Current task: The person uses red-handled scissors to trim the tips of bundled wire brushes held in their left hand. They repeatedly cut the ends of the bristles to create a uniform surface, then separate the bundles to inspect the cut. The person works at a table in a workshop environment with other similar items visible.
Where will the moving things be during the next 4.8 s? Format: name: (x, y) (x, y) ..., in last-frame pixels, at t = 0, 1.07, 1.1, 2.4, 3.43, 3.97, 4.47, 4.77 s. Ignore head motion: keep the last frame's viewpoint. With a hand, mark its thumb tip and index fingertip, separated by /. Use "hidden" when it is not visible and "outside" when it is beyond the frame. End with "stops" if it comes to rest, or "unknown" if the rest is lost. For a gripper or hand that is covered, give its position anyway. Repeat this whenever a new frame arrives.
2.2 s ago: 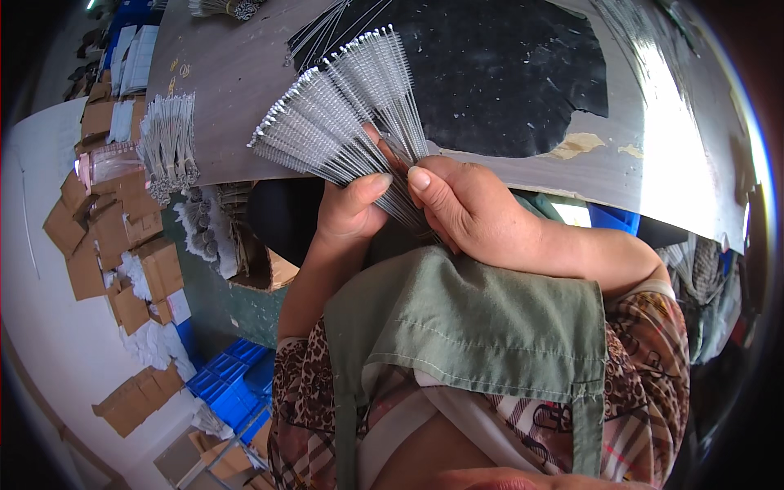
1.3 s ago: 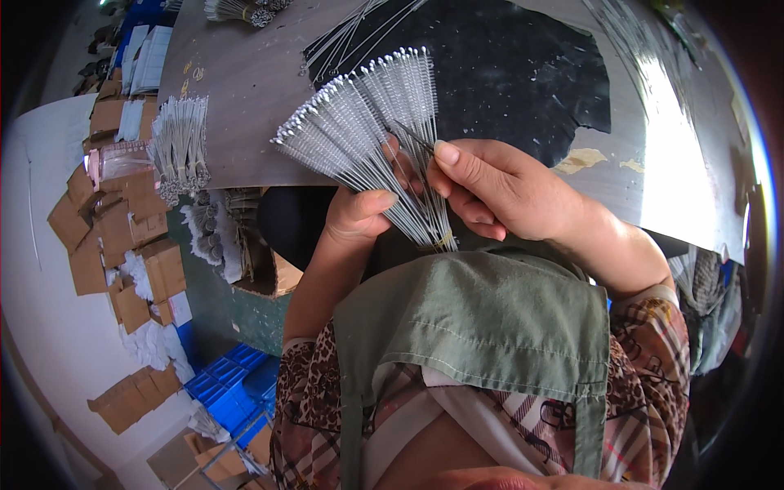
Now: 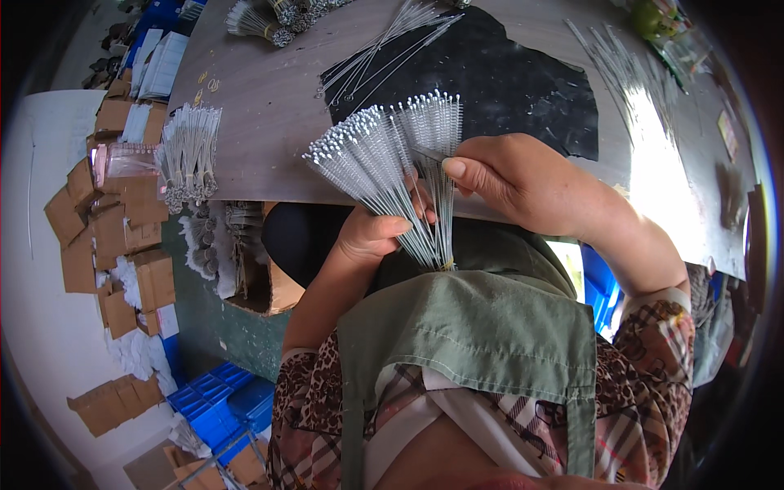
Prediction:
fanned bundle of wire brushes: (402, 174) (426, 166) (420, 168) (418, 187) (447, 185) (447, 176) (456, 172) (457, 171)
red-handled scissors: (439, 158) hidden hidden (383, 89) (443, 70) (451, 74) (459, 67) (461, 73)
left hand: (400, 224)/(411, 179) (431, 216)/(447, 193) (429, 219)/(443, 190) (400, 215)/(412, 183) (443, 198)/(445, 164) (444, 188)/(448, 173) (452, 186)/(451, 160) (450, 189)/(452, 163)
right hand: (449, 169)/(469, 182) (352, 57)/(377, 58) (352, 70)/(378, 70) (392, 161)/(414, 132) (440, 138)/(447, 120) (442, 128)/(451, 110) (451, 126)/(460, 112) (447, 128)/(468, 111)

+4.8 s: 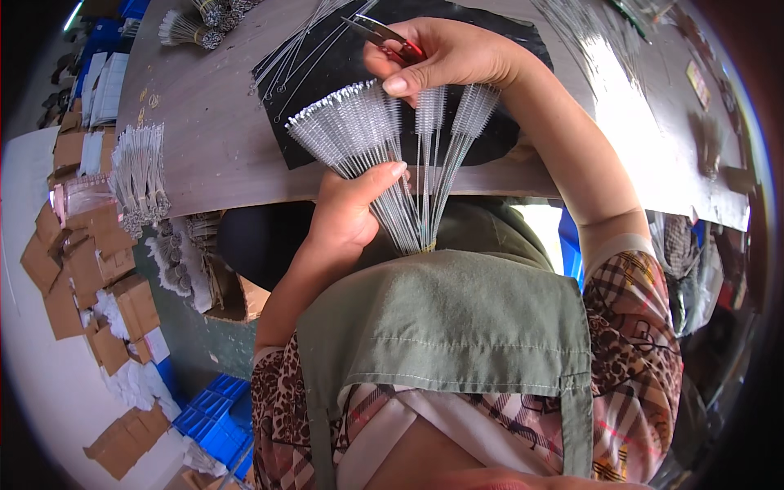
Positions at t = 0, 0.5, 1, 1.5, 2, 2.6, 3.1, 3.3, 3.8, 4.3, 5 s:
fanned bundle of wire brushes: (401, 147) (398, 150) (397, 152) (396, 155) (396, 155) (396, 153) (396, 153) (398, 153) (392, 152) (370, 104) (382, 97)
red-handled scissors: (391, 40) (389, 30) (388, 38) (394, 32) (393, 35) (390, 39) (385, 46) (390, 48) (389, 41) (339, 7) (365, 7)
left hand: (397, 168)/(397, 139) (394, 170)/(395, 148) (395, 171)/(392, 149) (388, 172)/(385, 145) (386, 174)/(383, 152) (395, 169)/(392, 140) (390, 173)/(391, 155) (392, 171)/(396, 152) (387, 173)/(391, 154) (359, 120)/(365, 89) (366, 119)/(369, 96)
right hand: (380, 103)/(405, 80) (382, 96)/(376, 80) (389, 102)/(369, 91) (386, 88)/(358, 84) (385, 93)/(360, 90) (389, 100)/(383, 91) (377, 100)/(388, 89) (384, 101)/(390, 87) (378, 102)/(373, 90) (341, 61)/(355, 49) (363, 55)/(357, 44)

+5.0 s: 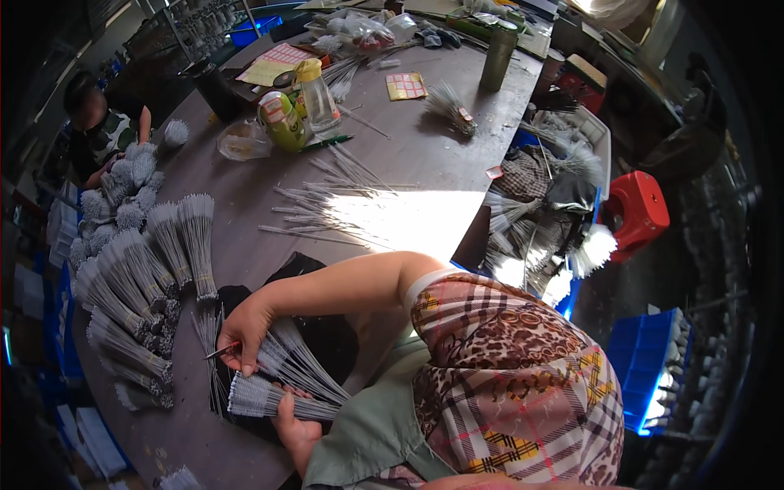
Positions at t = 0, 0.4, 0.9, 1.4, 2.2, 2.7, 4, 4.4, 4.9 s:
red-handled scissors: (225, 350) (233, 339) (237, 346) (237, 342) (212, 322) (273, 346) (281, 363) (260, 360) (235, 355)
left hand: (288, 398)/(278, 382) (297, 392)/(292, 383) (298, 395)/(294, 385) (300, 395)/(295, 386) (302, 390)/(295, 378) (301, 392)/(295, 385) (302, 398)/(287, 380) (309, 392)/(292, 373) (303, 402)/(293, 386)
right hand: (251, 377)/(243, 370) (256, 371)/(245, 367) (263, 375)/(252, 364) (252, 371)/(246, 367) (214, 336)/(231, 345) (279, 353)/(307, 349) (281, 364)/(303, 359) (188, 357)/(207, 348) (260, 372)/(248, 369)

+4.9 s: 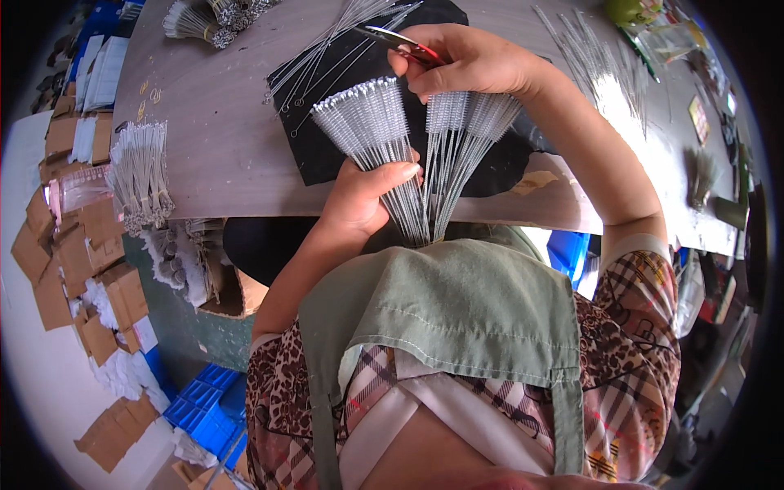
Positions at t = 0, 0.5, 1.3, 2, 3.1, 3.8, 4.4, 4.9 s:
red-handled scissors: (408, 48) (410, 48) (415, 48) (421, 43) (431, 54) (456, 54) (449, 49) (443, 53)
left hand: (407, 168)/(407, 140) (417, 164)/(420, 145) (416, 162)/(421, 145) (412, 159)/(413, 141) (416, 163)/(419, 152) (423, 159)/(422, 131) (418, 164)/(417, 146) (417, 164)/(416, 150)
right hand: (413, 92)/(399, 74) (416, 103)/(421, 80) (403, 99)/(414, 81) (407, 95)/(422, 83) (403, 99)/(409, 85) (449, 105)/(446, 91) (433, 104)/(432, 89) (416, 100)/(419, 85)

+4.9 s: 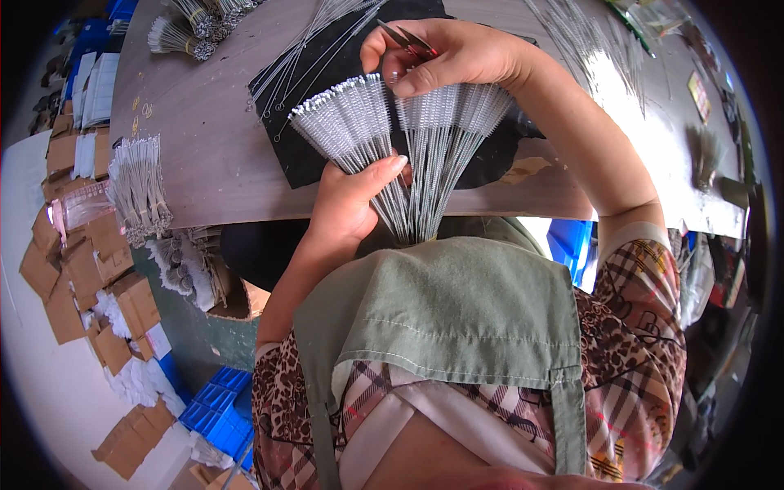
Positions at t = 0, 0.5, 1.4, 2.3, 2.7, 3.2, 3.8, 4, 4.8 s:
red-handled scissors: (410, 42) (419, 36) (421, 38) (400, 30) (391, 26) (390, 27) (392, 35) (395, 34) (414, 48)
left hand: (398, 159)/(397, 145) (406, 155)/(403, 141) (404, 156)/(405, 132) (414, 152)/(414, 126) (399, 154)/(400, 140) (404, 152)/(399, 140) (398, 155)/(396, 139) stops
right hand: (385, 95)/(390, 78) (398, 92)/(396, 79) (399, 97)/(415, 80) outside/(371, 17) (383, 91)/(382, 75) (379, 93)/(393, 79) (378, 95)/(380, 73) (389, 102)/(386, 78) (402, 102)/(404, 89)

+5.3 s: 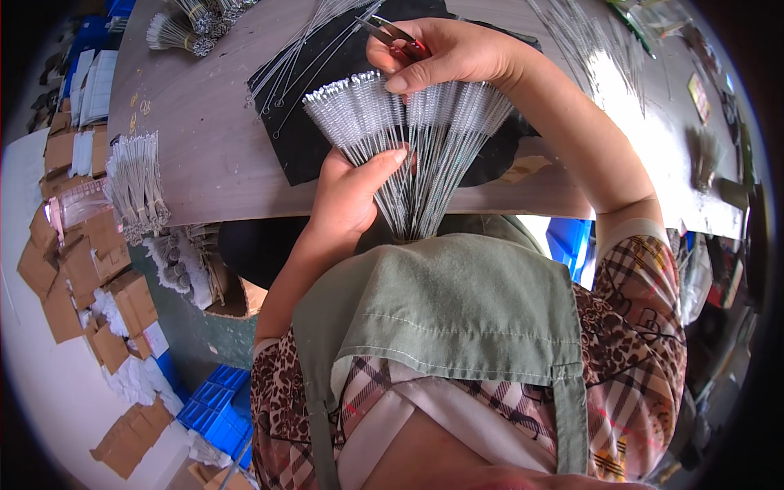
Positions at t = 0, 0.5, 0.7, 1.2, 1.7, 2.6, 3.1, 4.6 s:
fanned bundle of wire brushes: (408, 137) (407, 138) (406, 138) (406, 137) (404, 136) (409, 139) (420, 141) (435, 138)
red-handled scissors: (397, 39) (397, 42) (393, 45) (410, 36) (411, 39) (367, 38) (394, 39) (436, 40)
left hand: (398, 151)/(402, 133) (396, 153)/(400, 137) (397, 154)/(399, 136) (396, 153)/(400, 140) (395, 151)/(395, 142) (410, 142)/(409, 123) (418, 143)/(413, 125) (430, 148)/(429, 122)
right hand: (389, 94)/(381, 75) (381, 93)/(386, 78) (382, 99)/(389, 79) (395, 87)/(402, 76) (387, 82)/(398, 77) (366, 77)/(385, 71) (393, 95)/(397, 71) (423, 90)/(429, 72)

